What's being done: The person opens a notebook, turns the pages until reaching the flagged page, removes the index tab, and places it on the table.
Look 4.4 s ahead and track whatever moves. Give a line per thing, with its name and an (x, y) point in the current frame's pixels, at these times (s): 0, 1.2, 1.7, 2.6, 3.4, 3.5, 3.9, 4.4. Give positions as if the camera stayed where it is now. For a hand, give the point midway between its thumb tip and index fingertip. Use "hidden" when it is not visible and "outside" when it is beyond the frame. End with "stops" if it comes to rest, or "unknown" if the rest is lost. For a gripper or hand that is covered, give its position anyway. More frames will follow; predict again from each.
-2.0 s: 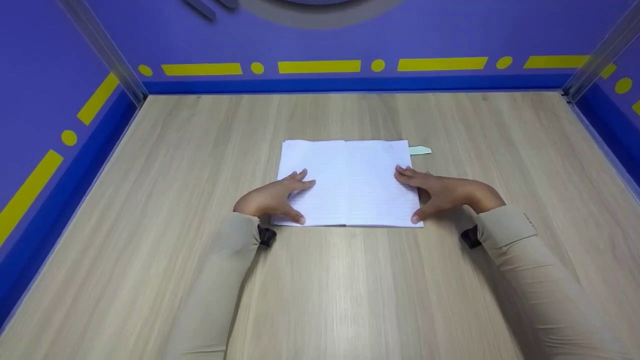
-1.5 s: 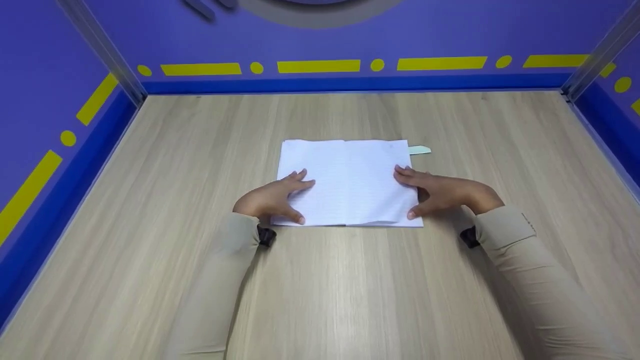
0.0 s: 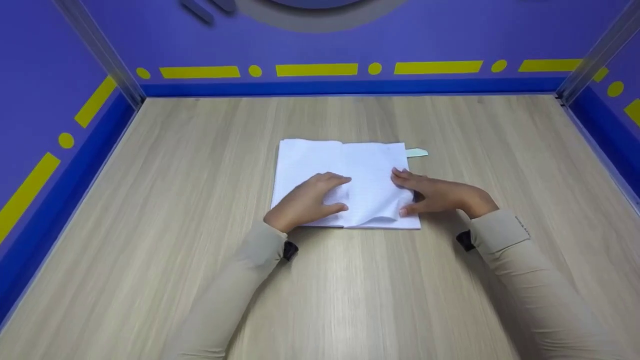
white lined notebook page: (378, 183) (378, 181) (378, 181) (379, 163) (359, 163) (358, 163) (348, 166) (329, 168)
left hand: (352, 197) (395, 216) (392, 212) (378, 180) (354, 166) (350, 165) (342, 163) (330, 172)

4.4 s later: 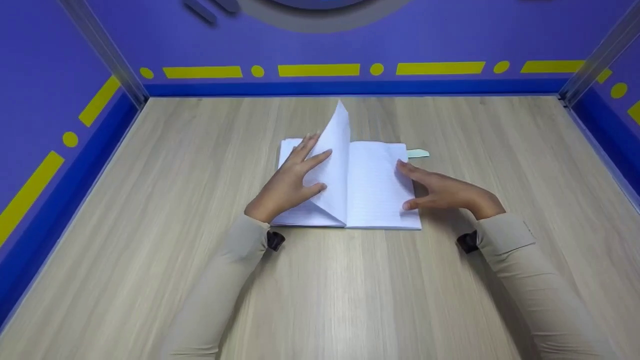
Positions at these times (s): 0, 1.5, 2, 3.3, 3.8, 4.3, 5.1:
white lined notebook page: (330, 168) (311, 183) stops
right hand: (403, 188) (406, 200) (406, 201) unknown

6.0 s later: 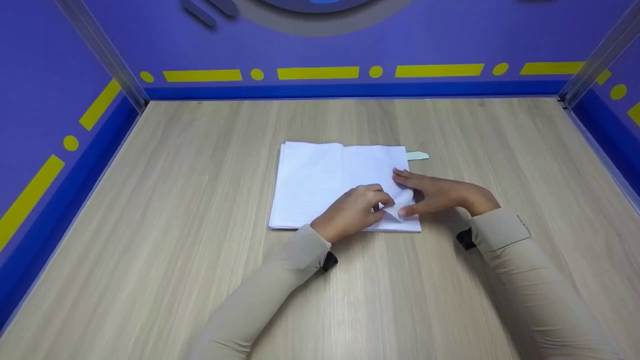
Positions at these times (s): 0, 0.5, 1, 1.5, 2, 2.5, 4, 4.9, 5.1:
white lined notebook page: (378, 183) (378, 181) (377, 165) (361, 166) (347, 170) (338, 172) (309, 186) stops
left hand: (392, 212) (385, 202) (374, 178) (352, 165) (337, 167) (330, 172) (303, 205) stops
right hand: (400, 198) (400, 186) (408, 173) (404, 184) unknown

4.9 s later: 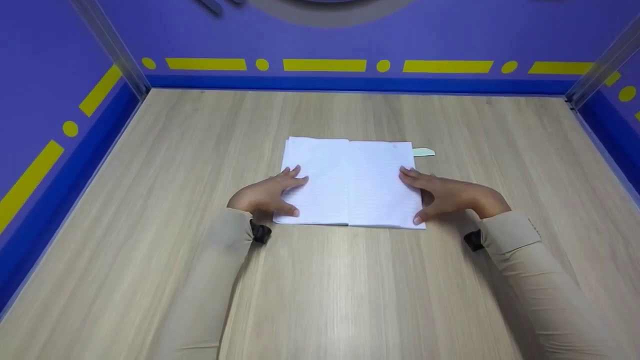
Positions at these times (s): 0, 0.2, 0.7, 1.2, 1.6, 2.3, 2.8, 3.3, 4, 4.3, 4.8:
left hand: (306, 199) (306, 200) (305, 198) (306, 199) (307, 199) (340, 194) (386, 204) (401, 216) (397, 214) (394, 210) (389, 202)
right hand: (410, 199) (409, 199) (407, 197) (406, 195) (407, 196) (406, 195) (406, 195) (407, 196) (407, 196) (407, 195) (411, 183)

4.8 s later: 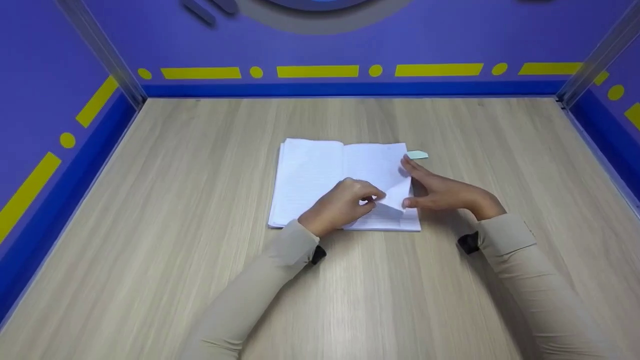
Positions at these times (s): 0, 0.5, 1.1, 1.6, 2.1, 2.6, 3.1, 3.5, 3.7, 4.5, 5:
white lined notebook page: (379, 180) (379, 168) (360, 165) (344, 171) (327, 168) (310, 185) stops
left hand: (383, 204) (371, 183) (351, 167) (330, 167) (320, 174) (318, 203) (309, 207) (308, 207) unknown

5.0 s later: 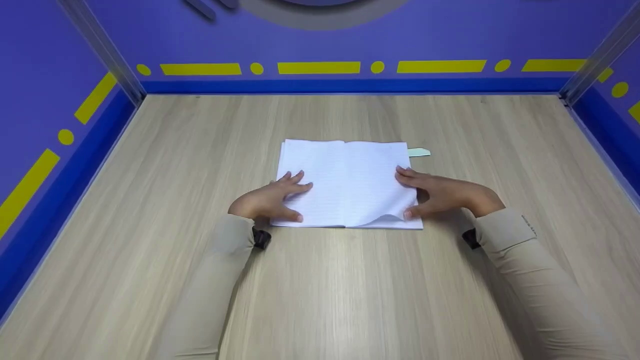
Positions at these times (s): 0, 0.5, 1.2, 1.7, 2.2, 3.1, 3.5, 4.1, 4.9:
white lined notebook page: (380, 183) (380, 182) hidden hidden (380, 181) (381, 180) (382, 178) (382, 160) (365, 165)
left hand: (310, 205) (310, 205) (338, 192) (381, 205) (397, 211) (396, 211) (393, 204) (384, 173) (354, 162)

